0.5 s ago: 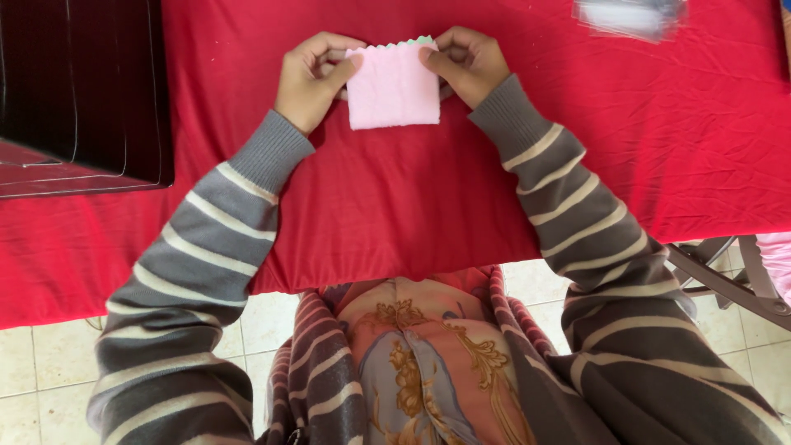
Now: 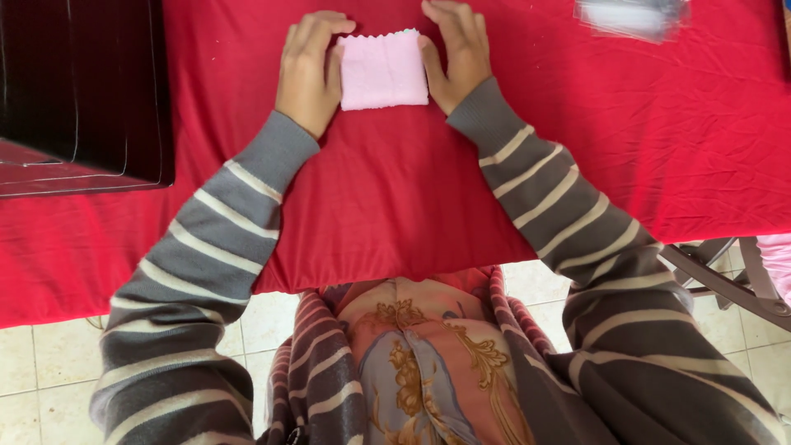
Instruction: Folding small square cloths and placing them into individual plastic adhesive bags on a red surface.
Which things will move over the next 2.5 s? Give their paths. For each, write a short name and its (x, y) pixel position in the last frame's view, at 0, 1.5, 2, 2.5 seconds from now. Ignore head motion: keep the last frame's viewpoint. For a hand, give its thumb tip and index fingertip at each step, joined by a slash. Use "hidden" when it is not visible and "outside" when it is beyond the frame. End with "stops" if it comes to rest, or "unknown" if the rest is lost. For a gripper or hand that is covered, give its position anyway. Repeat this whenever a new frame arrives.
left hand: (335, 49)/(353, 31) (407, 106)/(362, 37) (398, 94)/(358, 36) (421, 119)/(395, 48)
right hand: (421, 39)/(420, 10) (378, 98)/(394, 34) (379, 114)/(394, 35) (389, 123)/(396, 47)

